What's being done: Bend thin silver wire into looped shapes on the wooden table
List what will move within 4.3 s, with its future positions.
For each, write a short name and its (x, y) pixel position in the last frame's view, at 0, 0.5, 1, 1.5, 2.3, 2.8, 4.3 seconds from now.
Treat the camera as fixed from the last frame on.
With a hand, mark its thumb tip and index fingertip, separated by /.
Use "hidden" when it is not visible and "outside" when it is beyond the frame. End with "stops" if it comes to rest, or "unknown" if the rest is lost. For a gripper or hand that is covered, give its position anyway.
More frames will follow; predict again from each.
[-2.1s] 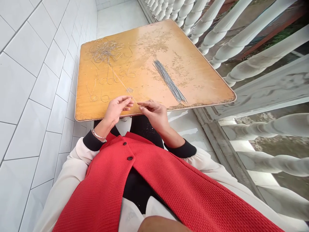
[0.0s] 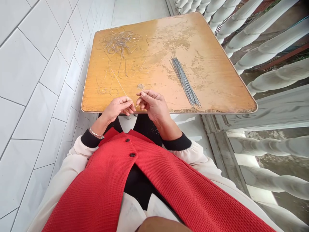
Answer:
thin silver wire: (123, 90) (120, 89) (125, 81) (125, 81) (131, 85) (126, 85) (123, 84)
left hand: (137, 100)/(132, 106) (128, 91)/(127, 99) (128, 94)/(129, 95) (126, 93)/(127, 100) (129, 95)/(124, 102) (125, 94)/(123, 102) (125, 98)/(124, 101)
right hand: (138, 90)/(138, 96) (146, 83)/(140, 92) (137, 95)/(138, 98) (137, 95)/(138, 103) (127, 101)/(135, 104) (130, 102)/(128, 101) (129, 98)/(125, 90)

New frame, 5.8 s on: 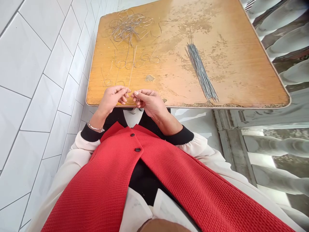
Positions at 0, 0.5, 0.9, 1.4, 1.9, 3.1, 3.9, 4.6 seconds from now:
thin silver wire: (131, 77) (130, 81) (131, 78) (134, 77) (128, 73) (129, 73) (127, 72) (130, 75)
left hand: (131, 88)/(129, 94) (127, 94)/(129, 95) (129, 96)/(130, 95) (129, 96)/(131, 94) (129, 91)/(127, 91) (128, 92)/(128, 92) (127, 88)/(127, 90) (128, 91)/(128, 93)
right hand: (131, 92)/(133, 97) (131, 91)/(133, 97) (133, 93)/(131, 93) (133, 93)/(128, 95) (138, 87)/(133, 87) (133, 90)/(128, 91) (130, 92)/(132, 96) (130, 90)/(132, 95)

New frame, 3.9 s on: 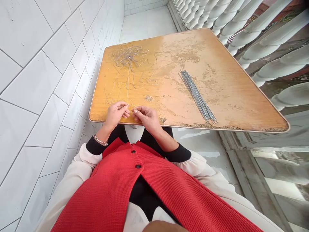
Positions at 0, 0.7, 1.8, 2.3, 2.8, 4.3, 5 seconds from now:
right hand: (131, 110)/(133, 113) (131, 108)/(133, 113) (131, 110)/(132, 114) (136, 105)/(134, 107) (131, 106)/(132, 110) (134, 111)/(130, 105) (134, 107)/(131, 110)

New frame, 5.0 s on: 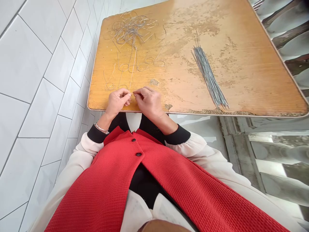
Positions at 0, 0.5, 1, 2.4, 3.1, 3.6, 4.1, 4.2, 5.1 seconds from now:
thin silver wire: (132, 76) (134, 76) (135, 77) (129, 74) (130, 78) (130, 76) (128, 72) (127, 72) (120, 68)
left hand: (130, 94)/(130, 97) (132, 93)/(131, 96) (133, 101)/(134, 90) (131, 94)/(130, 89) (130, 90)/(127, 96) (127, 90)/(128, 96) (126, 86)/(124, 94) unknown
right hand: (136, 93)/(132, 96) (136, 93)/(132, 93) (137, 91)/(134, 94) (136, 88)/(137, 88) (135, 89)/(132, 91) (134, 87)/(131, 92) (131, 92)/(133, 95) (132, 91)/(134, 94) (132, 88)/(134, 88)

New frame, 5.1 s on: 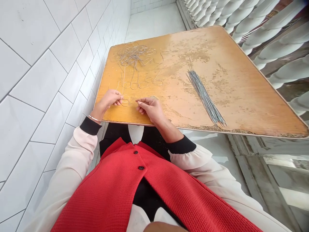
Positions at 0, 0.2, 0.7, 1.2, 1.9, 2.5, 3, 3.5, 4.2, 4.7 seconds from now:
thin silver wire: hidden hidden hidden hidden hidden (201, 97) (201, 96) (211, 90) (146, 79) (148, 83)
left hand: (123, 98)/(122, 101) (124, 100)/(123, 102) (120, 98)/(118, 102) (135, 105)/(133, 109) (136, 107)/(134, 110) (142, 118)/(139, 121) (143, 120)/(140, 123) (143, 119)/(140, 123) (145, 84)/(143, 87) (147, 89)/(146, 91)
right hand: (134, 102)/(136, 103) (136, 102)/(138, 102) (138, 102)/(138, 102) (200, 99)/(204, 98) (210, 107)/(208, 109) (211, 111)/(214, 113) (211, 113)/(210, 113) (206, 105)/(202, 103) (141, 78)/(146, 79) (150, 71)/(150, 75)

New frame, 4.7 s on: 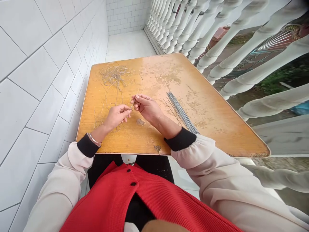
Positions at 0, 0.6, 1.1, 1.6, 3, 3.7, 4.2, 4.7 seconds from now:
thin silver wire: (132, 106) (134, 102) (137, 98) (136, 101) (134, 104) (134, 103) (134, 104) (130, 108)
left hand: (132, 111)/(131, 113) (129, 110)/(131, 108) (130, 112)/(132, 109) (132, 110)/(131, 107) (129, 105)/(130, 105) (129, 108)/(130, 106) (130, 110)/(131, 106) (131, 111)/(128, 109)
right hand: (132, 96)/(133, 99) (133, 97)/(134, 97) (133, 97)/(135, 97) (134, 96)/(135, 97) (136, 93)/(137, 97) (137, 91)/(137, 96) (136, 92)/(137, 97) (128, 102)/(131, 106)

